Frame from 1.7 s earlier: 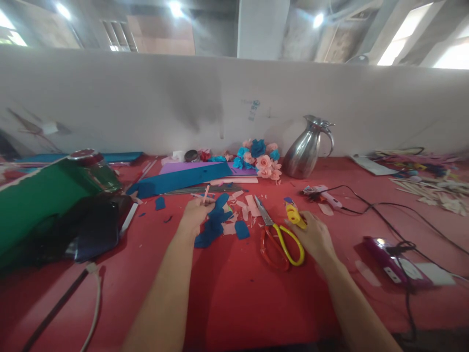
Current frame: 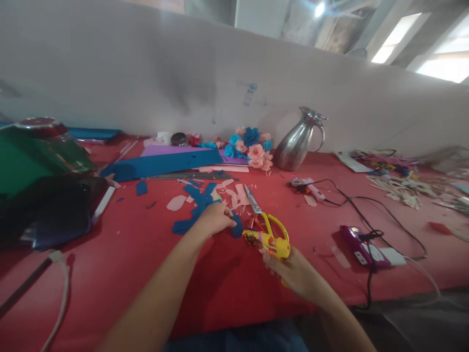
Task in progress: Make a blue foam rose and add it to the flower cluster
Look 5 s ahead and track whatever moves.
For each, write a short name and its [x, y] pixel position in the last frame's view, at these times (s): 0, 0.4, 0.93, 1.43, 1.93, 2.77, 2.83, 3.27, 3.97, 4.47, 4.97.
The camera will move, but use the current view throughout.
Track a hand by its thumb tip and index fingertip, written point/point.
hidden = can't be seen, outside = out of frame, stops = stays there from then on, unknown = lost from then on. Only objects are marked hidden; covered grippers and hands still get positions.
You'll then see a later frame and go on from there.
yellow hot glue gun: [273, 244] [268, 244] [269, 241] [266, 244] [270, 242] [269, 243] [270, 243] [270, 242] [263, 256] [287, 205] [291, 207]
blue foam petal: [237, 225] [236, 225] [236, 224] [236, 225] [236, 224] [236, 225] [236, 225] [236, 225] [237, 225] [232, 209] [229, 207]
left hand: [234, 226]/[232, 224] [231, 227]/[230, 226] [232, 228]/[231, 226] [232, 228]/[231, 227] [232, 228]/[231, 228] [232, 228]/[231, 226] [232, 228]/[231, 227] [232, 228]/[231, 227] [231, 227]/[230, 227] [230, 207]/[223, 208] [231, 205]/[228, 206]
right hand: [262, 254]/[257, 256] [259, 252]/[257, 258] [259, 251]/[255, 252] [255, 253]/[250, 252] [258, 251]/[250, 239] [257, 253]/[250, 242] [257, 253]/[250, 243] [259, 251]/[250, 237] [258, 262]/[268, 266] [286, 209]/[291, 202] [237, 198]/[231, 200]

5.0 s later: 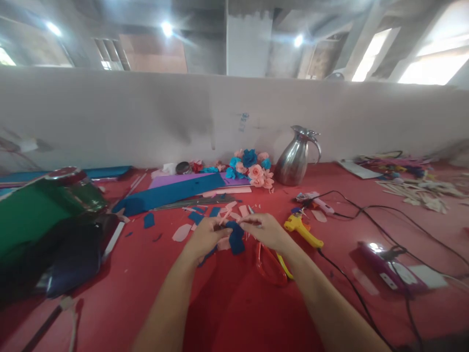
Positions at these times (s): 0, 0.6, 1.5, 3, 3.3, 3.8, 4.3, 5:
thin pink stem stick: [225, 217] [227, 221] [228, 216] [247, 215] [248, 214] [249, 214] [247, 214] [242, 214]
blue foam petal: [235, 232] [240, 232] [243, 231] [250, 216] [250, 215] [250, 215] [249, 215] [242, 212]
left hand: [236, 232]/[233, 232] [237, 234]/[235, 228] [237, 227]/[234, 221] [250, 226]/[246, 228] [250, 227]/[245, 226] [251, 228]/[245, 226] [251, 228]/[243, 227] [245, 227]/[239, 225]
right hand: [241, 223]/[236, 225] [244, 220]/[241, 221] [239, 221]/[239, 224] [254, 205]/[255, 210] [254, 204]/[256, 209] [255, 204]/[256, 210] [256, 204]/[256, 209] [244, 222]/[241, 220]

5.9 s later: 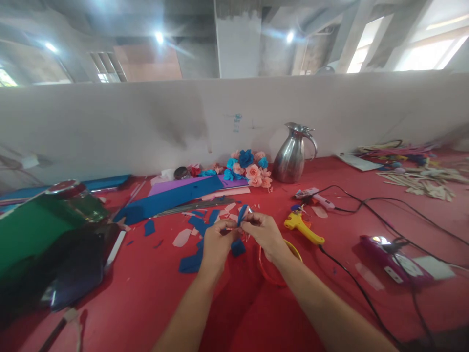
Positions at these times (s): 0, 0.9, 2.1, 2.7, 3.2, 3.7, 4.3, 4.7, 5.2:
thin pink stem stick: [240, 221] [239, 223] [243, 221] [241, 221] [241, 221] [238, 221] [241, 222] [236, 217] [231, 219]
blue foam petal: [242, 214] [241, 215] [243, 214] [241, 212] [241, 213] [237, 212] [240, 211] [235, 207] [231, 211]
left hand: [244, 229]/[240, 228] [242, 227]/[236, 230] [246, 224]/[246, 228] [245, 224]/[243, 226] [246, 225]/[244, 226] [242, 223]/[239, 224] [245, 225]/[243, 224] [240, 223]/[235, 221] [235, 224]/[229, 225]
right hand: [241, 225]/[242, 225] [243, 220]/[245, 223] [244, 219]/[244, 223] [242, 222]/[241, 223] [242, 222]/[243, 224] [241, 221]/[239, 221] [242, 222]/[240, 221] [266, 215]/[263, 210] [303, 231]/[302, 219]

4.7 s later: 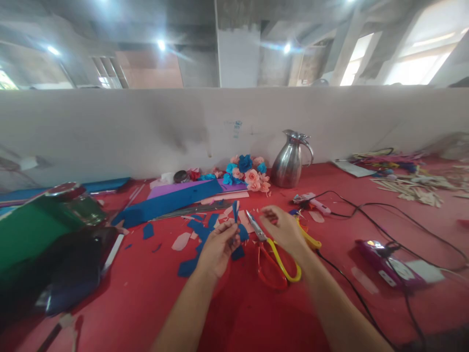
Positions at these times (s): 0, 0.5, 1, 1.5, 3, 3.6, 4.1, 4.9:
yellow hot glue gun: [305, 231] [292, 226] [297, 216] [267, 230] [268, 230] [269, 230] [282, 219] [286, 229]
right hand: [265, 219]/[262, 214] [300, 235]/[300, 223] [287, 222]/[285, 220] [261, 238]/[255, 231] [261, 238]/[257, 235] [262, 237]/[259, 234] [277, 225]/[277, 227] [233, 228]/[233, 230]

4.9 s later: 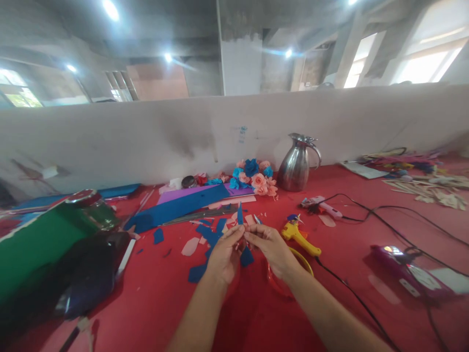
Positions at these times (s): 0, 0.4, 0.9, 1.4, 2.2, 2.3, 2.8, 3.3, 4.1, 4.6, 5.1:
blue foam petal: [240, 214] [237, 217] [238, 218] [238, 216] [238, 216] [238, 216] [238, 219] [239, 218] [244, 219] [242, 221] [226, 212]
left hand: [245, 228]/[243, 228] [242, 228]/[241, 228] [244, 228]/[243, 228] [243, 227]/[242, 226] [246, 228]/[246, 228] [246, 228]/[246, 228] [247, 230]/[246, 226] [245, 229]/[247, 227] [246, 228]/[249, 225] [249, 232]/[248, 229] [232, 223]/[231, 223]

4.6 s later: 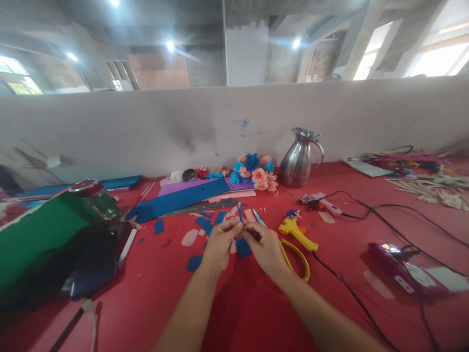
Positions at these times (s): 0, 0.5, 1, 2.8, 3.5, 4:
blue foam petal: [240, 213] [225, 205] [186, 202] [227, 208] [213, 212] [215, 212]
left hand: [246, 224]/[246, 221] [230, 215]/[229, 215] [196, 208]/[193, 210] [231, 217]/[228, 219] [230, 218]/[224, 220] [230, 216]/[225, 223]
right hand: [243, 231]/[237, 232] [250, 226]/[246, 223] [250, 225]/[248, 225] [242, 217]/[239, 218] [242, 216]/[239, 221] [233, 226]/[233, 235]

